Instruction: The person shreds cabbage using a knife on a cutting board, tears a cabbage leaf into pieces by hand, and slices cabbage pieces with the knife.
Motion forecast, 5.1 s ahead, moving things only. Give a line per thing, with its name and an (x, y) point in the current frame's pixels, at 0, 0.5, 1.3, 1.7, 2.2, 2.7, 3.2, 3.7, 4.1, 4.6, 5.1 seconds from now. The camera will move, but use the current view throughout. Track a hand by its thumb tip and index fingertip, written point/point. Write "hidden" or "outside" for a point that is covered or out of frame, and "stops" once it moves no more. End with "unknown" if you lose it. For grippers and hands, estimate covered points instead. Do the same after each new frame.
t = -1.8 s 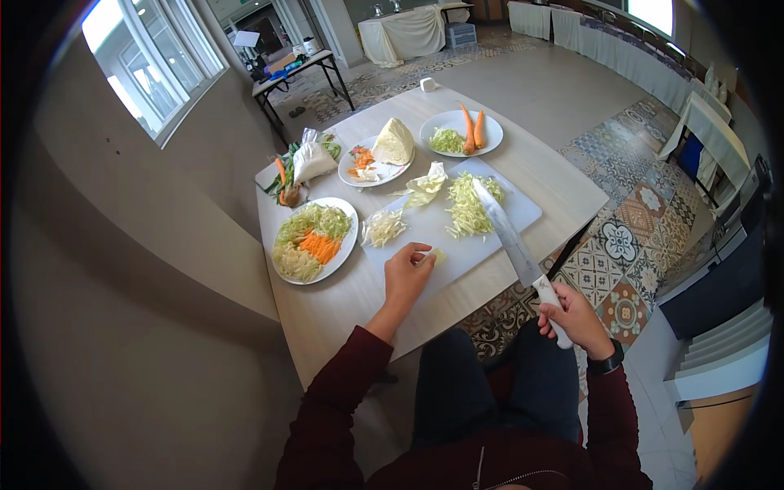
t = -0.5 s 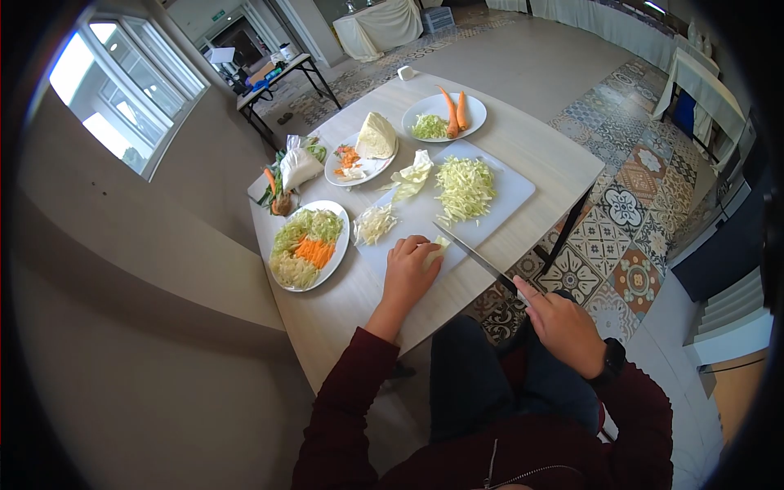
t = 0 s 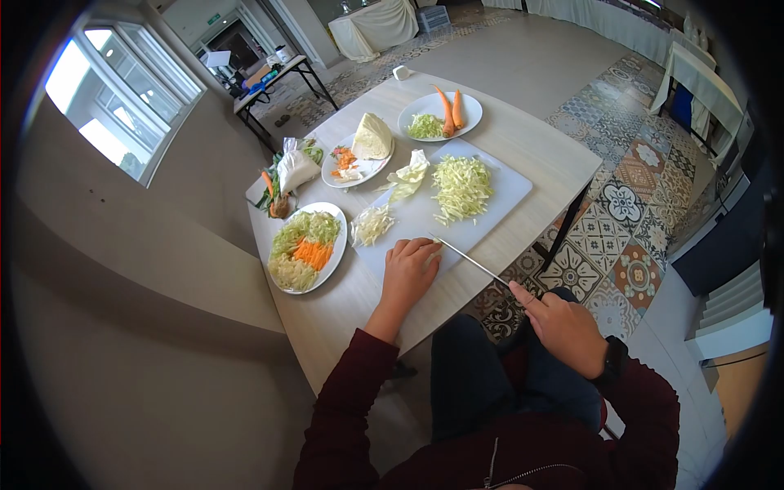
large kitchen knife with white handle: (488, 272) (471, 262) (471, 259) (477, 267) (489, 276) (470, 267) (482, 275) (481, 269) (480, 274) (478, 274) (468, 267)
right hand: (536, 319)/(516, 284) (517, 308)/(493, 275) (511, 302)/(498, 272) (516, 311)/(500, 280) (531, 322)/(515, 293) (510, 314)/(492, 282) (523, 324)/(506, 291) (520, 317)/(508, 286) (521, 323)/(507, 292) (518, 320)/(502, 291) (506, 312)/(489, 281)

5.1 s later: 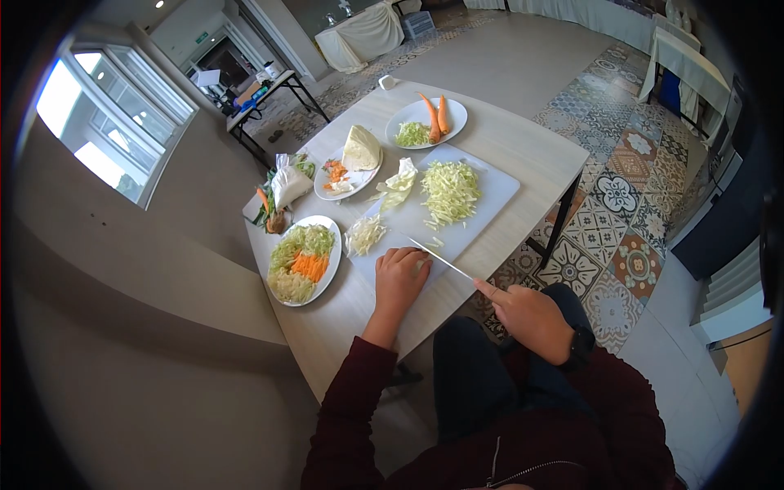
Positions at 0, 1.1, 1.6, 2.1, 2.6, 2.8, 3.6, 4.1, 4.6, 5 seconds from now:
large kitchen knife with white handle: (458, 269) (462, 267) (484, 287) (453, 272) (455, 267) (453, 268) (476, 295) (450, 271) (453, 273) (464, 277)
right hand: (499, 311)/(480, 282) (500, 303)/(486, 274) (523, 325)/(509, 297) (489, 305)/(475, 279) (488, 301)/(479, 274) (487, 305)/(479, 276) (509, 339)/(498, 304) (485, 308)/(470, 280) (487, 312)/(476, 280) (496, 316)/(487, 285)

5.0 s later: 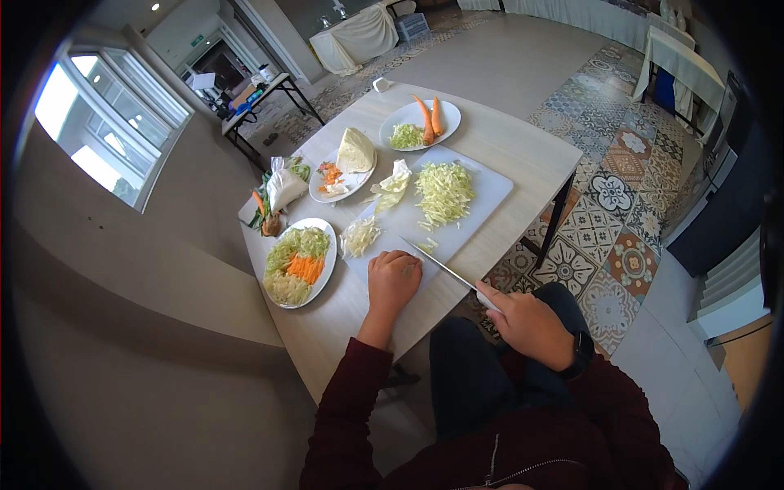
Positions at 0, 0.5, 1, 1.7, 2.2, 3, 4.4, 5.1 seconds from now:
large kitchen knife with white handle: (458, 277) (465, 288) (473, 299) (438, 275) (454, 286) (471, 290) (450, 279) (468, 287)
right hand: (491, 315)/(482, 284) (497, 326)/(488, 294) (506, 341)/(496, 308) (475, 312)/(461, 285) (490, 325)/(478, 296) (505, 328)/(494, 297) (480, 317)/(469, 288) (501, 330)/(492, 298)

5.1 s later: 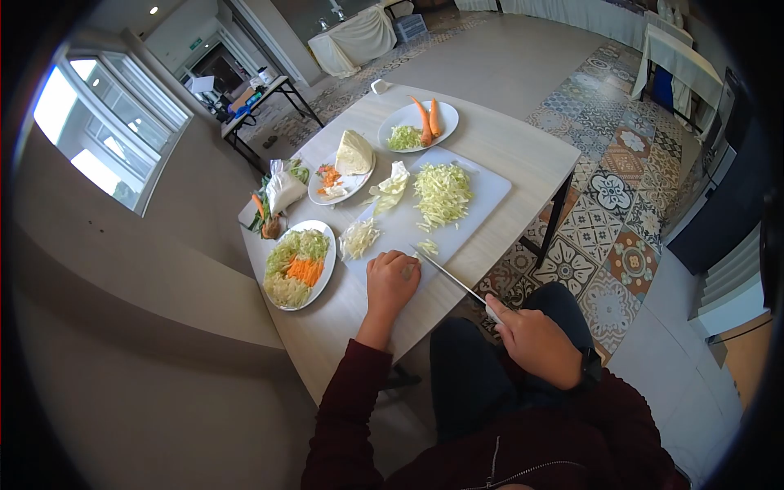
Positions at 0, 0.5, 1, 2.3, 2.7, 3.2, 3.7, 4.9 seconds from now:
large kitchen knife with white handle: (467, 288) (467, 288) (472, 300) (451, 277) (466, 276) (473, 233) (477, 233) (466, 280)
left hand: (416, 267)/(415, 264) (418, 264)/(414, 263) (417, 265)/(414, 263) (414, 270)/(418, 253) (415, 269)/(406, 243) (417, 267)/(410, 258) stops
right hand: (500, 330)/(490, 299) (499, 331)/(491, 299) (505, 344)/(496, 312) (489, 313)/(472, 291) (513, 309)/(492, 292) (517, 253)/(499, 231) (521, 264)/(507, 236) (509, 313)/(492, 290)

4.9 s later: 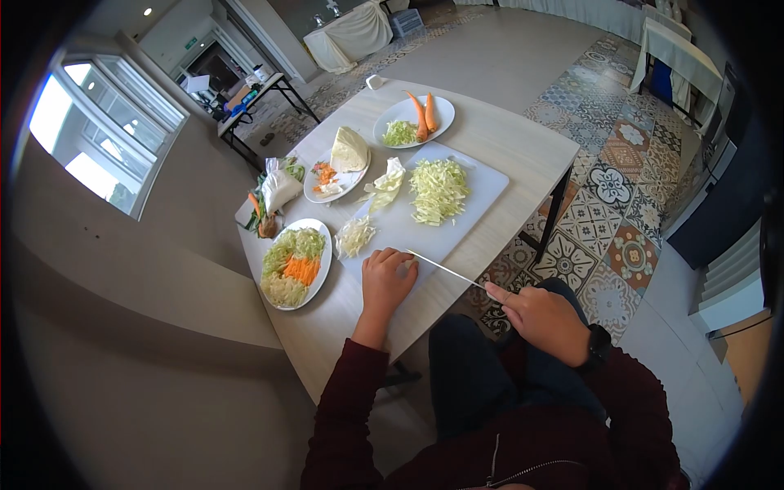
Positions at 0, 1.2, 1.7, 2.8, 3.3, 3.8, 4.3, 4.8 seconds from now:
large kitchen knife with white handle: (463, 278) (457, 273) (468, 286) (451, 273) (475, 242) (460, 277) (472, 289) (448, 276)
right hand: (507, 312)/(490, 288) (495, 305)/(481, 280) (508, 322)/(493, 296) (493, 303)/(476, 279) (512, 275)/(500, 249) (503, 310)/(489, 282) (509, 326)/(495, 301) (487, 309)/(471, 285)

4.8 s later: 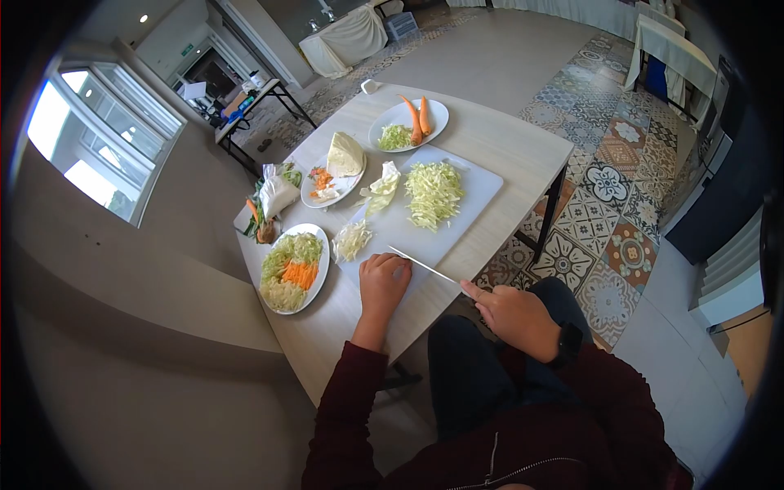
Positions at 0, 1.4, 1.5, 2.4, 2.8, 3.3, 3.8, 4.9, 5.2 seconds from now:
large kitchen knife with white handle: (443, 277) (457, 289) (461, 291) (431, 277) (436, 280) (436, 286) (436, 297) (443, 271) (444, 283)
left hand: (408, 266)/(406, 265) (406, 267)/(405, 266) (406, 267)/(405, 266) (409, 284)/(405, 269) (410, 286)/(399, 272) (410, 286)/(401, 272) (410, 286)/(402, 273) (411, 287)/(393, 262) (397, 291)/(368, 267)
right hand: (482, 309)/(466, 286) (497, 323)/(482, 299) (501, 326)/(486, 301) (472, 309)/(457, 283) (480, 306)/(466, 278) (483, 317)/(466, 286) (484, 336)/(465, 305) (492, 300)/(469, 273) (503, 305)/(476, 286)

